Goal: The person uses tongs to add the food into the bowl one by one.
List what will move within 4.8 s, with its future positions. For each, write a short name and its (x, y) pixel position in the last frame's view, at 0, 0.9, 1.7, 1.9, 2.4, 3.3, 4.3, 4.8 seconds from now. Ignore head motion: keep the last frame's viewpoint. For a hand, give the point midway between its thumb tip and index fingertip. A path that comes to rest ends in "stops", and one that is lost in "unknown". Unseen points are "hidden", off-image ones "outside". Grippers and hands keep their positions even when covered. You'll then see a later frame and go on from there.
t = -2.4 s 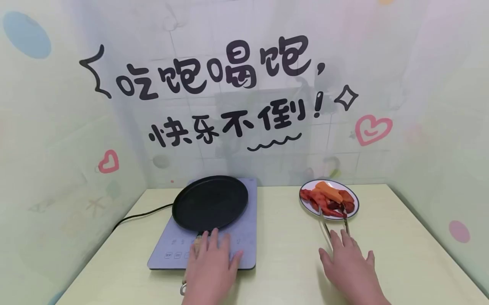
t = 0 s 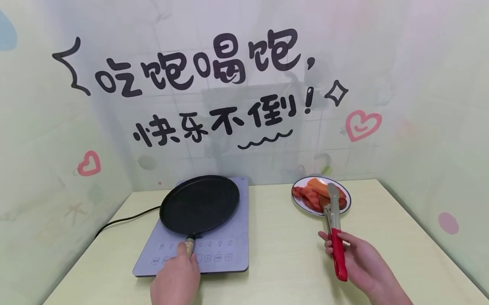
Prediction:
metal tongs with red handles: (335, 229) (337, 229) (300, 230) (284, 223) (243, 220) (233, 215) (242, 197) (317, 208)
orange food stick: (321, 191) (326, 191) (274, 179) (256, 175) (221, 180) (217, 183) stops
right hand: (328, 229) (331, 229) (295, 233) (277, 227) (236, 223) (227, 216) (238, 200) (310, 210)

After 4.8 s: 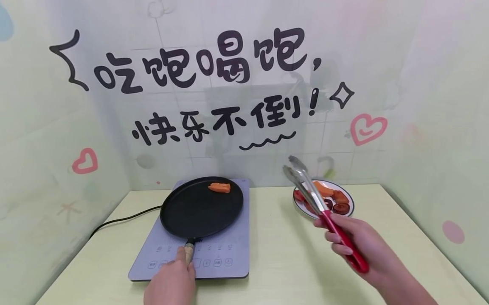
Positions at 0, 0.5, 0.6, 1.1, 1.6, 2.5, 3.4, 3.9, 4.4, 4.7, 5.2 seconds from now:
metal tongs with red handles: (323, 213) (354, 228) (360, 227) (362, 222) (355, 207) (345, 217) (349, 208) (332, 206) (286, 199) (252, 204) (227, 210)
orange food stick: (323, 190) (323, 190) (323, 190) (323, 190) (323, 190) (320, 187) (318, 168) (288, 155) (247, 156) (214, 166) (200, 183)
right hand: (316, 215) (349, 232) (354, 231) (357, 225) (353, 202) (339, 218) (340, 212) (326, 210) (287, 214) (252, 217) (226, 218)

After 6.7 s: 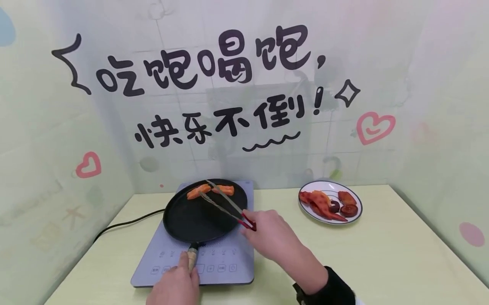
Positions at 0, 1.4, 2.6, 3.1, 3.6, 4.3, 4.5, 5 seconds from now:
metal tongs with red handles: (237, 213) (354, 195) (393, 222) (393, 227) (383, 210) (380, 220) (379, 223) (383, 236)
right hand: (234, 222) (348, 202) (399, 231) (402, 238) (388, 215) unknown

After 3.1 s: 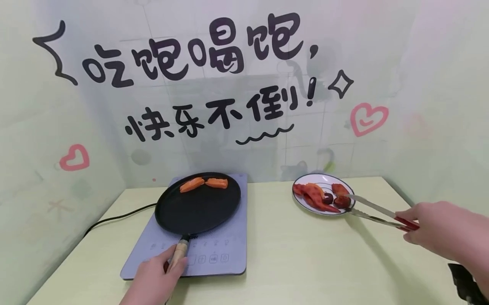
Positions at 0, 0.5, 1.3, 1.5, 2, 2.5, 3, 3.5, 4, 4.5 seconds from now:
metal tongs with red handles: (386, 217) (376, 201) (373, 211) (372, 213) (376, 227) (372, 229) (372, 227) (372, 226) (366, 222) (342, 222)
dark red meatball: (342, 202) (342, 202) (340, 201) (339, 201) (340, 200) (340, 199) (339, 198) (338, 197) (330, 190) (301, 184)
right hand: (394, 228) (381, 205) unknown

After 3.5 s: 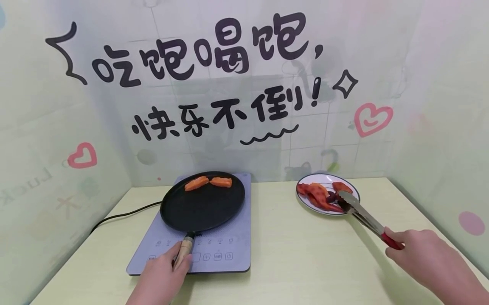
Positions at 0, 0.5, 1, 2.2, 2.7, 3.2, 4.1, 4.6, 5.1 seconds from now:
metal tongs with red handles: (377, 228) (371, 223) (346, 222) (277, 203) (260, 211) (259, 210) (252, 209) (239, 211) (253, 211)
dark red meatball: (342, 198) (334, 190) (305, 185) (240, 173) (231, 187) (231, 188) (222, 186) (220, 187) (226, 184)
right hand: (379, 243) (372, 235) (347, 237) (277, 214) (262, 219) (262, 220) (251, 221) (238, 222) (253, 227)

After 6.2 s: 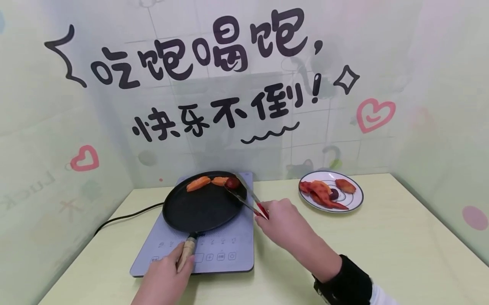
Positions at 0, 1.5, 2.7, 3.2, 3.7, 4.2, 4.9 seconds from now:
metal tongs with red handles: (254, 206) (295, 212) (347, 226) (347, 227) (351, 227) (352, 228) (358, 227)
right hand: (251, 220) (290, 219) (344, 237) (345, 241) (349, 235) (354, 242) (361, 244)

